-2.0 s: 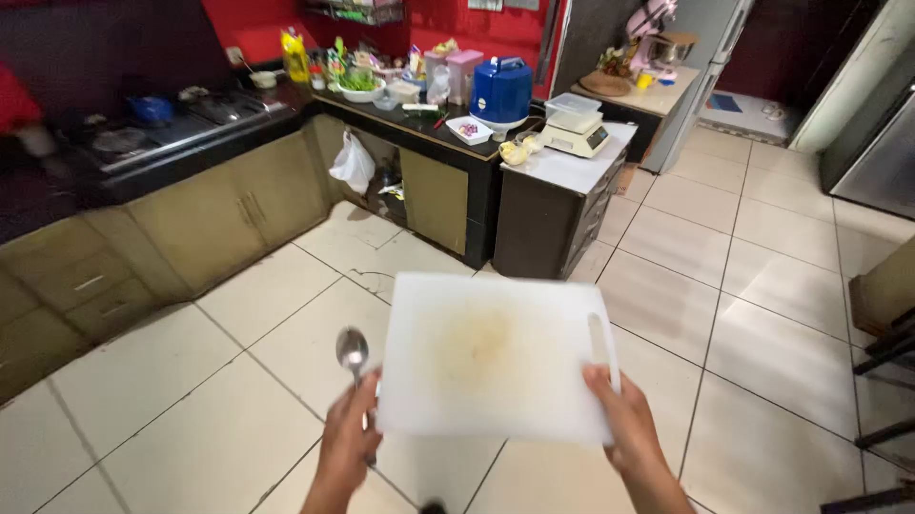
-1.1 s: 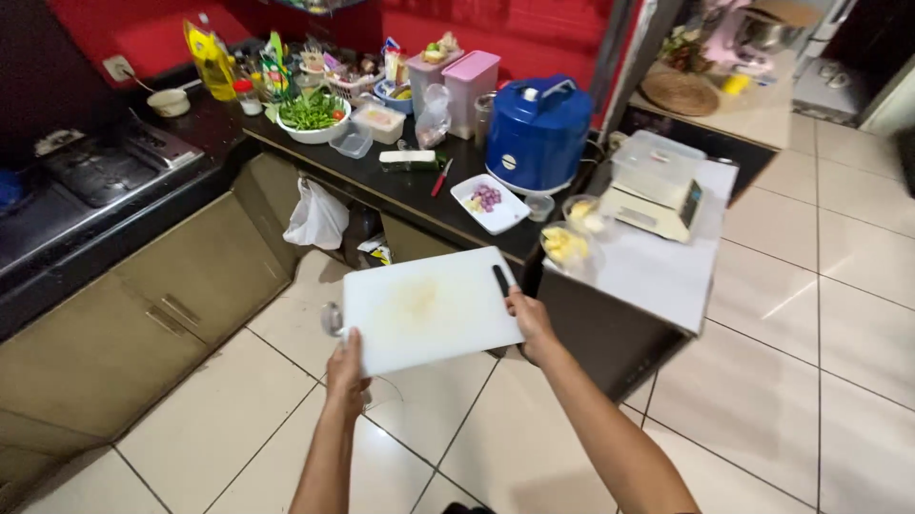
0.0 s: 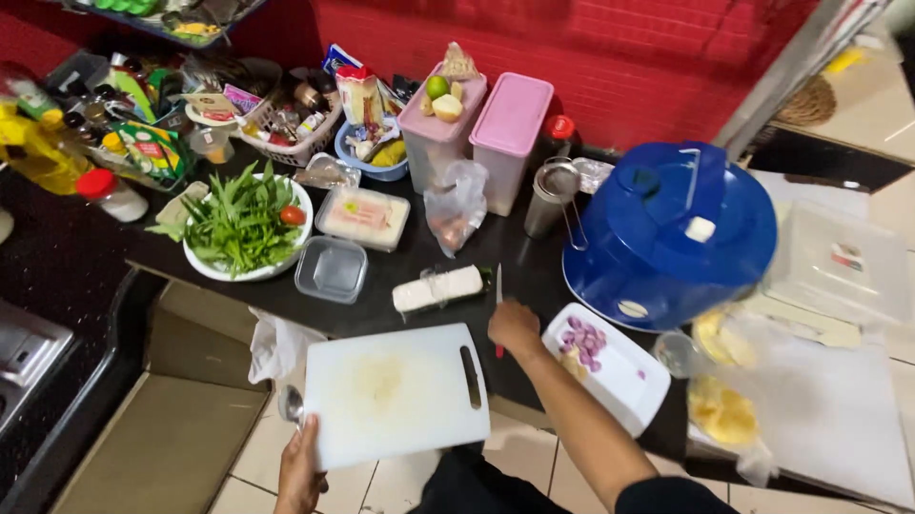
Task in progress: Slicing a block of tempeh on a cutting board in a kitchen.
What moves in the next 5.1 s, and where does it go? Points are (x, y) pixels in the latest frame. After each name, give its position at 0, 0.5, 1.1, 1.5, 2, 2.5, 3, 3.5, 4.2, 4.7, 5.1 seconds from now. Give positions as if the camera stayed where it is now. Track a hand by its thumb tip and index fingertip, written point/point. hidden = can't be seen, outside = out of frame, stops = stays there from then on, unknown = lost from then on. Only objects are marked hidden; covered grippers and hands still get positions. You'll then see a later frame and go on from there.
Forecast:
white plastic cutting board: (396, 393) (393, 374) (438, 322) (449, 310) (451, 319) stops
metal spoon: (295, 414) (298, 385) (361, 320) (379, 299) (389, 290) (371, 214) (380, 204) (367, 209) stops
red-handled knife: (499, 303) (441, 284) (482, 270) (497, 249) (497, 249) (498, 332) (500, 332) (526, 350) (503, 339) (542, 382) (553, 379)
long white tempeh block: (437, 288) (428, 283) (464, 264) (477, 245) (480, 248) (492, 243) (492, 243) (506, 246) (407, 308) (389, 337) (397, 328)
clear plastic wrapper: (437, 291) (428, 293) (466, 271) (478, 251) (479, 251) (488, 243) (488, 243) (506, 249) (398, 315) (379, 343) (387, 333)
left hand: (310, 416)/(327, 428) (314, 390)/(326, 393) (371, 333)/(361, 336) (376, 317)/(367, 311) (381, 309)/(383, 307) (354, 227)/(354, 226) (363, 211)/(367, 202) (491, 261)/(504, 228) (391, 321)/(396, 317) (366, 342)/(380, 344) (383, 351)/(394, 340)
right hand: (498, 320)/(510, 311) (449, 296)/(457, 259) (479, 287)/(490, 255) (488, 268)/(501, 241) (488, 269)/(511, 242) (485, 341)/(493, 339) (487, 339)/(494, 340) (516, 360)/(518, 366) (499, 345)/(506, 346) (541, 393)/(551, 386) (544, 387)/(552, 394)

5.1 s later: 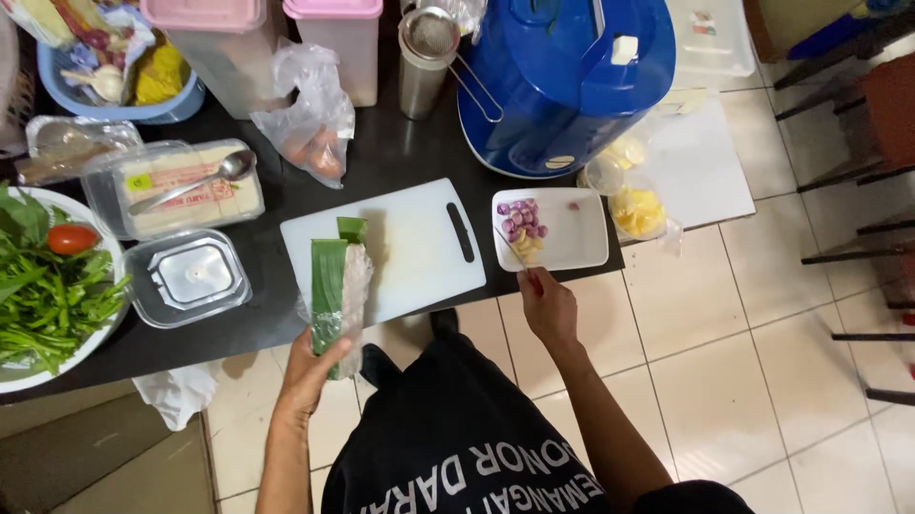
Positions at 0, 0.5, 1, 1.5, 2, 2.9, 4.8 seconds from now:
red-handled knife: (519, 260) (437, 192) (436, 186) (398, 231) (417, 153) (564, 89) hidden
long white tempeh block: (346, 306) (386, 296) (371, 261) (377, 243) (382, 217) (446, 147) hidden
clear plastic wrapper: (337, 317) (387, 296) (375, 268) (384, 263) (386, 242) (346, 269) (170, 382)
left hand: (345, 337)/(342, 314) (391, 324)/(388, 307) (352, 283)/(372, 269) (332, 263)/(366, 243) (379, 253)/(344, 222) (312, 293)/(309, 291) (165, 397)/(168, 396)
right hand: (521, 275)/(528, 277) (430, 224)/(424, 221) (427, 215)/(431, 201) (394, 240)/(393, 232) (407, 223)/(401, 174) (477, 160)/(496, 110) unknown

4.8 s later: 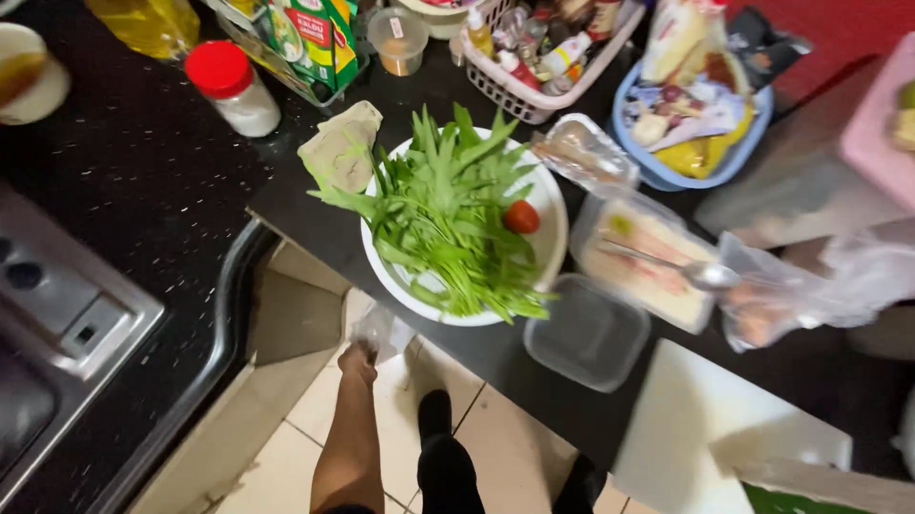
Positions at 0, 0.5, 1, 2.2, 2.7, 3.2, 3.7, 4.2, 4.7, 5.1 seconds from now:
red-handled knife: hidden hidden hidden outside outside outside outside outside outside (853, 457)
long white tempeh block: hidden hidden (846, 470) (718, 408) (723, 398) (688, 402) (703, 425) (680, 407) (612, 374) (585, 398)
green banana leaf strip: hidden hidden (851, 488) outside outside outside outside outside outside (788, 493)
green banana leaf strip: hidden hidden hidden hidden hidden hidden hidden outside outside (827, 501)
left hand: (363, 336)/(365, 337) (386, 334)/(385, 335) (603, 494)/(584, 444) outside/(894, 490) outside (845, 476)/(873, 478) outside/(880, 489) outside/(839, 472) (722, 448)/(717, 402) (728, 486)/(694, 437)

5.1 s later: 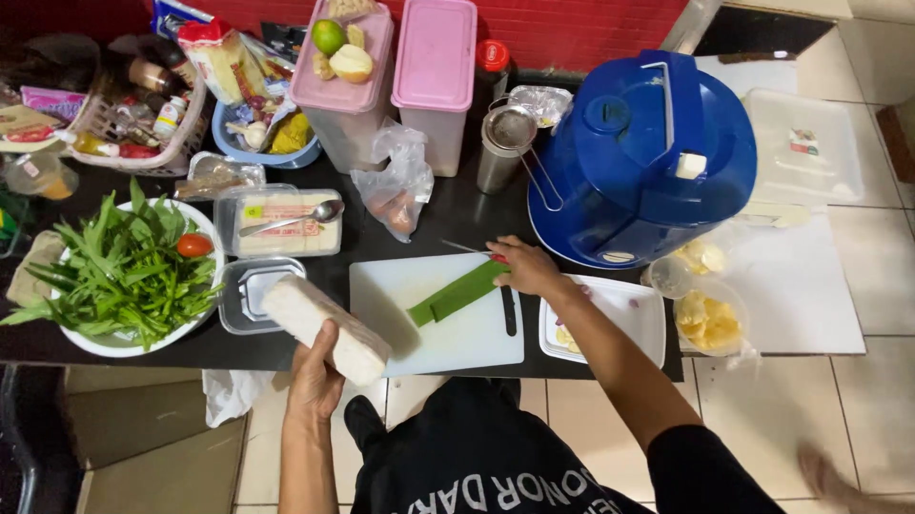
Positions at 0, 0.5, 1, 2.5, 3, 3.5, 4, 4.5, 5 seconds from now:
red-handled knife: (478, 251) (510, 227) (467, 230) hidden hidden hidden (507, 318) (518, 331) (518, 333)
long white tempeh block: (326, 328) (388, 309) (444, 290) (447, 302) (447, 302) (447, 302) (437, 314) (420, 339) (407, 351)
green banana leaf strip: (446, 300) (462, 215) (415, 252) (145, 443) (199, 390) (139, 394) hidden hidden hidden
green banana leaf strip: (470, 288) (466, 217) (419, 254) (141, 444) (199, 389) (141, 395) hidden hidden hidden
left hand: (328, 326)/(336, 309) (393, 320)/(375, 293) (440, 308)/(430, 274) (165, 446)/(161, 453) (212, 388)/(203, 390) (190, 446)/(158, 440) (433, 353)/(388, 301) (420, 346)/(425, 337) (387, 345)/(412, 351)
right hand: (499, 277)/(493, 240) (508, 247)/(517, 240) (461, 277)/(453, 269) (411, 271)/(402, 257) unknown

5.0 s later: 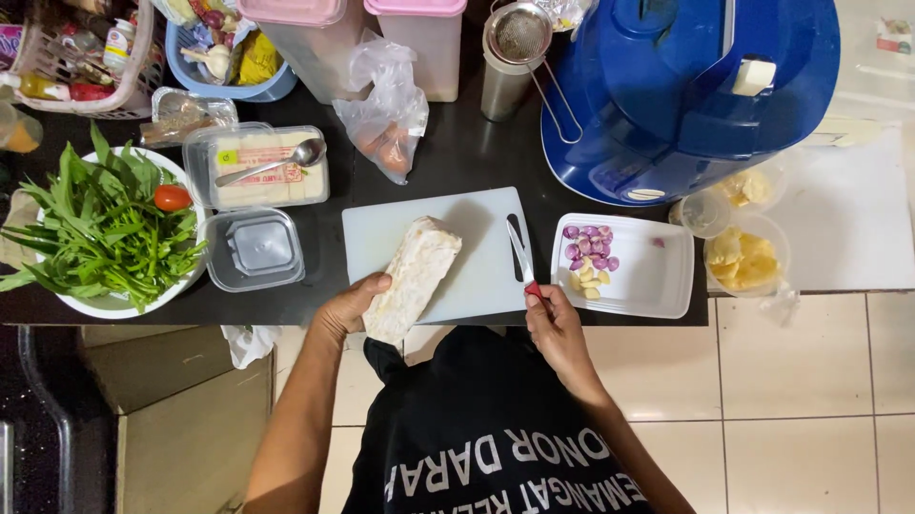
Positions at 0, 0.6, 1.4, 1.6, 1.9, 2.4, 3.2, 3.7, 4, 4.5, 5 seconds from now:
red-handled knife: (523, 263) (517, 271) (498, 278) (498, 270) (472, 272) (461, 269) (459, 267) (457, 267) (456, 265) (460, 273) (456, 264)
long white tempeh block: (412, 280) (415, 269) (415, 271) (419, 274) (427, 270) (424, 265) (420, 264) stops
left hand: (387, 277)/(415, 282) (423, 294)/(400, 246) (401, 301)/(375, 258) (405, 303)/(381, 268) (425, 298)/(405, 251) (436, 280)/(441, 249) (434, 281)/(438, 248) (432, 280)/(437, 247) (433, 278)/(435, 247) (431, 280)/(448, 248) (433, 277)/(448, 244)
right hand: (530, 298)/(525, 297) (524, 303)/(530, 291) (508, 304)/(513, 291) (502, 302)/(505, 295) (483, 304)/(489, 300) (474, 301)/(481, 300) (471, 302)/(482, 300) (469, 301)/(479, 301) (469, 300)/(481, 301) (466, 297)/(476, 296) (463, 292)/(473, 289)

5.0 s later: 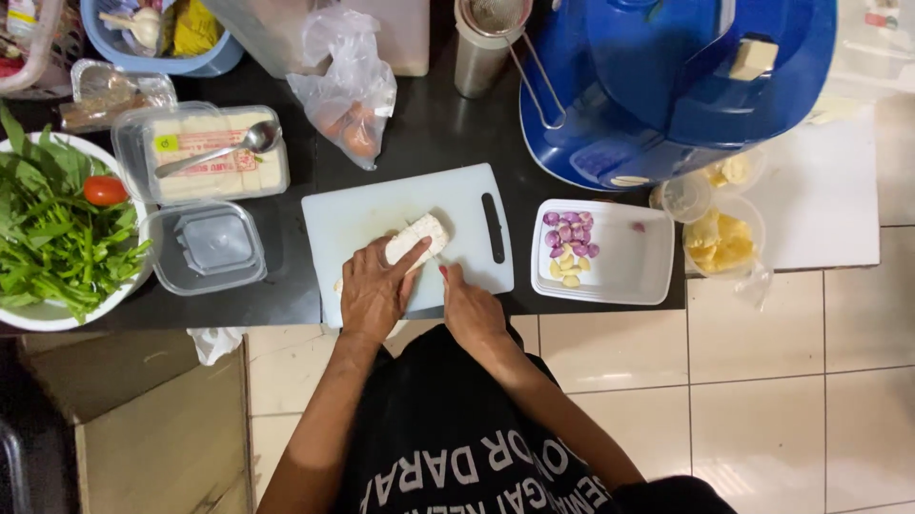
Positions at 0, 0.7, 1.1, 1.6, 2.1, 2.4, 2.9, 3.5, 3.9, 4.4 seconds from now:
red-handled knife: (436, 258) (456, 258) (447, 266) (481, 267) (506, 262) (490, 265) (486, 272) (494, 266) (481, 274) (481, 276)
long white tempeh block: (396, 256) (385, 268) (386, 267) (369, 256) (360, 262) stops
small cut piece of tempeh: hidden (445, 216) (445, 216) (445, 216) (449, 227) (434, 266) (440, 271) (452, 262) (451, 259) (449, 252)
left hand: (414, 275)/(427, 241) (407, 289)/(386, 243) (408, 286)/(401, 250) (403, 272)/(380, 224) (447, 245)/(440, 213) (442, 283)/(420, 253) (423, 277)/(413, 270) (444, 287)/(436, 246) (456, 279)/(442, 241) (452, 254)/(427, 252)
right hand: (446, 287)/(456, 283) (472, 292)/(483, 288) (457, 297)/(469, 296) (492, 299)/(499, 299) (512, 297)/(517, 297) (502, 296)/(507, 297) (497, 305)/(504, 297) (504, 297)/(510, 293) (501, 299)/(504, 298) (494, 302)/(500, 296)

